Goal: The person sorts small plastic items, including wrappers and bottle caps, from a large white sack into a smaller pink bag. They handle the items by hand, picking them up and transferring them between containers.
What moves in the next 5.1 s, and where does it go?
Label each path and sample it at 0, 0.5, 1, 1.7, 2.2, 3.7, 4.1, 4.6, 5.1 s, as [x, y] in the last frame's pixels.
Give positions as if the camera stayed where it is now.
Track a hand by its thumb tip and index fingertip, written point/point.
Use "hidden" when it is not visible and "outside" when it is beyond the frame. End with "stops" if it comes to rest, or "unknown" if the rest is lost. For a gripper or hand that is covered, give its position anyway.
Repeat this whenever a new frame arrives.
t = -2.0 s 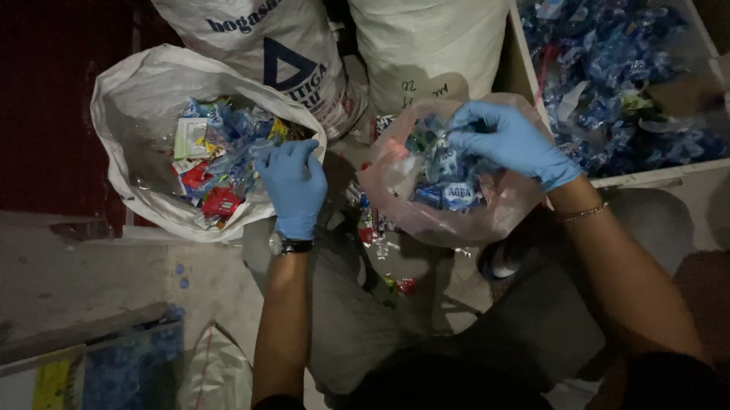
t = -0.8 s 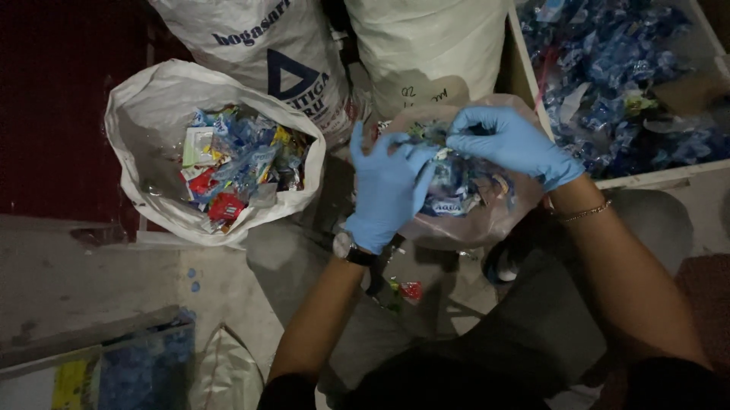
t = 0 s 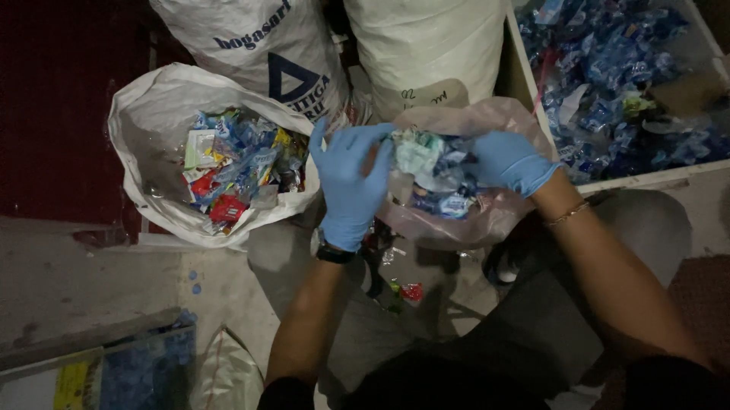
long pale blue-green wrapper: [419, 156] [349, 133] [237, 202] [227, 146] [220, 155] stops
blue plastic label: hidden hidden hidden hidden [462, 169] [457, 162] [277, 95] [254, 129] hidden
left hand: [392, 135]/[394, 126] [275, 113]/[269, 108] [206, 128]/[184, 124] [215, 135]/[214, 122] [248, 174]/[239, 185] [457, 170]/[448, 154] [273, 94]/[266, 94] [262, 140]/[246, 111] [281, 151]/[287, 135]
right hand: [457, 167]/[470, 161] [454, 172]/[460, 154] [471, 169]/[460, 155] [464, 173]/[463, 164] [469, 174]/[470, 167] [476, 168]/[462, 164] [477, 138]/[464, 137] [464, 157]/[461, 152] [434, 182]/[449, 166]

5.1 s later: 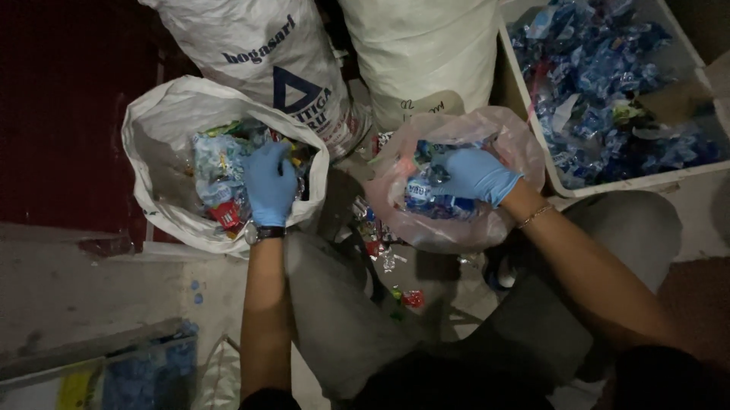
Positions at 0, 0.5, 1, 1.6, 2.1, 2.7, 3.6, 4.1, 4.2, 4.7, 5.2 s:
small clear blue wrapper: hidden [426, 167] [429, 161] [440, 168] [244, 155] hidden hidden hidden hidden hidden hidden
blue Aqua label: hidden hidden hidden hidden hidden [455, 196] [434, 180] [415, 173] [345, 150] [279, 144] [287, 144]
left hand: [286, 163]/[291, 148] [290, 163]/[299, 143] [329, 186]/[333, 157] [436, 162]/[457, 139] [249, 165]/[241, 170] [337, 146]/[343, 125] [441, 184]/[438, 161] [412, 175]/[411, 164] [323, 140]/[326, 127] [296, 159]/[291, 141] [365, 160]/[375, 139]
right hand: [433, 191]/[447, 175] [435, 179]/[433, 165] [438, 157]/[443, 151] [441, 165]/[434, 159] [454, 183]/[443, 179] [449, 190]/[466, 197] [443, 185]/[437, 173] [449, 140]/[446, 132] [463, 128]/[459, 130] [464, 164]/[458, 145] [464, 174]/[456, 161]

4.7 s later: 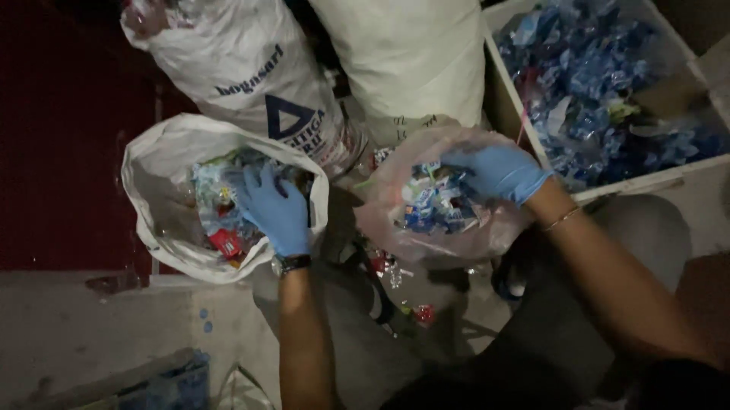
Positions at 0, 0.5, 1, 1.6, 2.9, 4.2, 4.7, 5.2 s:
brown cardboard scrap: hidden hidden [445, 171] [438, 165] [456, 167] [337, 126] hidden hidden
left hand: [282, 182]/[276, 164] [352, 179]/[359, 158] [350, 189]/[362, 179] [348, 190]/[363, 180] [427, 201]/[402, 169] [340, 154]/[342, 137] [357, 171]/[368, 158] [414, 210]/[404, 184]
right hand: [454, 172]/[447, 152] [456, 180]/[447, 167] [453, 179]/[448, 167] [452, 166]/[440, 157] [468, 165]/[460, 140] [449, 174]/[436, 161] [448, 173]/[438, 167] [448, 170]/[433, 162]

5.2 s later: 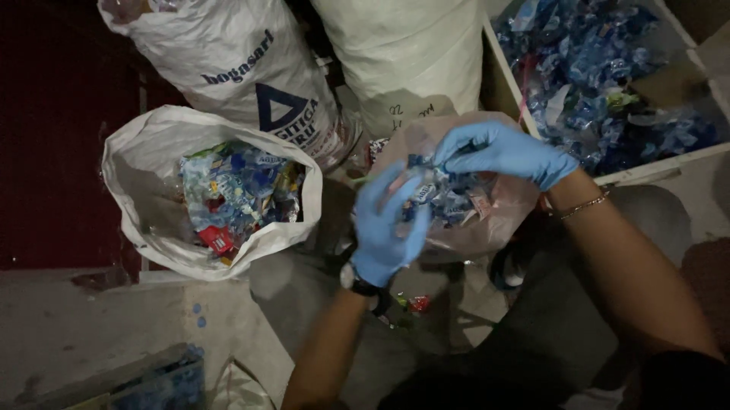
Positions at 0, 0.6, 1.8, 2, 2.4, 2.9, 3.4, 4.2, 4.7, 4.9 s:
crumpled blue labels: [431, 171] [438, 162] [422, 176] [419, 177] [408, 179] [224, 173] [231, 178] hidden hidden hidden
crumpled blue plastic label: hidden hidden hidden hidden hidden hidden [435, 150] [440, 152] [470, 130] [457, 140]
left hand: [418, 203]/[410, 175] [450, 193]/[442, 178] [397, 177]/[405, 160] [419, 183]/[407, 152] [397, 176]/[402, 164] [237, 173]/[188, 163] [346, 176]/[349, 150] [378, 185]/[380, 169] [419, 191]/[417, 190] [411, 181]/[397, 150]
right hand: [454, 162]/[438, 154] [444, 146]/[446, 132] [417, 176]/[411, 166] [427, 184]/[421, 176] [423, 171]/[409, 155] [442, 158]/[453, 157] [430, 171]/[422, 149] [438, 162]/[439, 156] [474, 123]/[462, 114] [473, 131]/[464, 134]

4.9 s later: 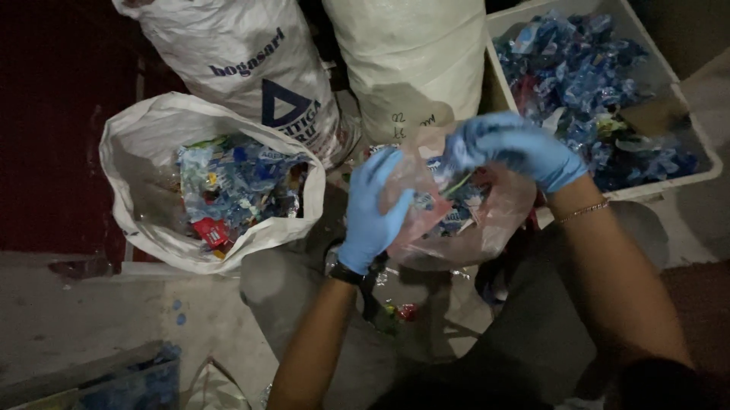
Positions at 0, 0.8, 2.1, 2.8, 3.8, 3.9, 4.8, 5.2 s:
crumpled blue plastic label: [459, 151] [284, 156] hidden hidden hidden hidden hidden hidden
green plastic straw: [456, 184] [456, 184] [447, 157] [471, 110] [225, 159] [234, 177] stops
green plastic straw: hidden hidden hidden hidden hidden hidden [459, 147] [427, 168]
left hand: [414, 187]/[403, 156] [296, 153]/[296, 140] [348, 171]/[349, 147] [448, 187]/[435, 169] [254, 178]/[238, 166] [253, 183]/[246, 186] [393, 183]/[394, 172] [434, 185]/[424, 173]
right hand: [474, 143]/[465, 146] [444, 161]/[427, 146] [487, 160]/[477, 149] [445, 155]/[439, 140] [438, 179]/[446, 180] [438, 178]/[446, 179] [466, 167]/[457, 156] [443, 193]/[439, 182]

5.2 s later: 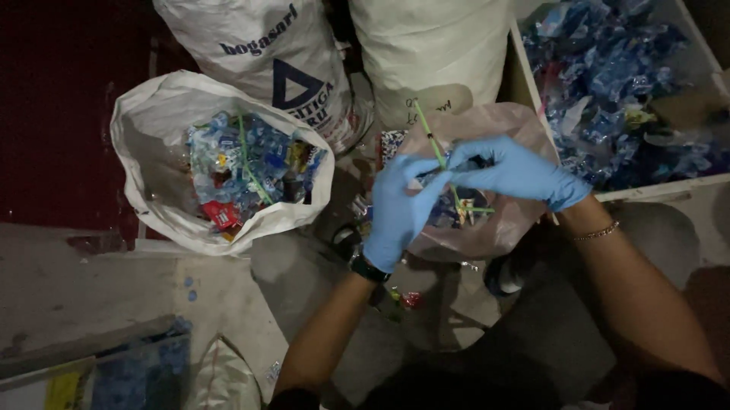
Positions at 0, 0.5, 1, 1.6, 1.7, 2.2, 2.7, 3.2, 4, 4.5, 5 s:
green plastic straw: [439, 156] [101, 116] [166, 165] [187, 174] stops
white paper scrap: hidden hidden hidden [479, 178] [484, 187] [465, 127] [442, 152] [271, 154] [207, 179] stops
small orange and white wrapper: [464, 210] [464, 210] [464, 210] [464, 210] [464, 210] [464, 210] [464, 210] [464, 210] [457, 179] [438, 148] [287, 132]
left hand: [445, 173]/[436, 161] [172, 138]/[172, 142] [176, 158]/[170, 164] [370, 164]/[372, 151] [371, 166]/[375, 154] [393, 164]/[391, 143] [423, 197]/[420, 159] [293, 148]/[278, 129] [363, 161]/[362, 131] [407, 169]/[407, 157] [292, 142]/[291, 144]
right hand: [455, 183]/[451, 171] [475, 142]/[463, 138] [478, 154]/[478, 148] [471, 172]/[480, 173] [476, 158]/[484, 158] [482, 113]/[471, 101] [452, 140]/[448, 124] [469, 157]/[469, 152] [457, 182]/[454, 170] [452, 155]/[453, 125] [484, 136]/[481, 125]

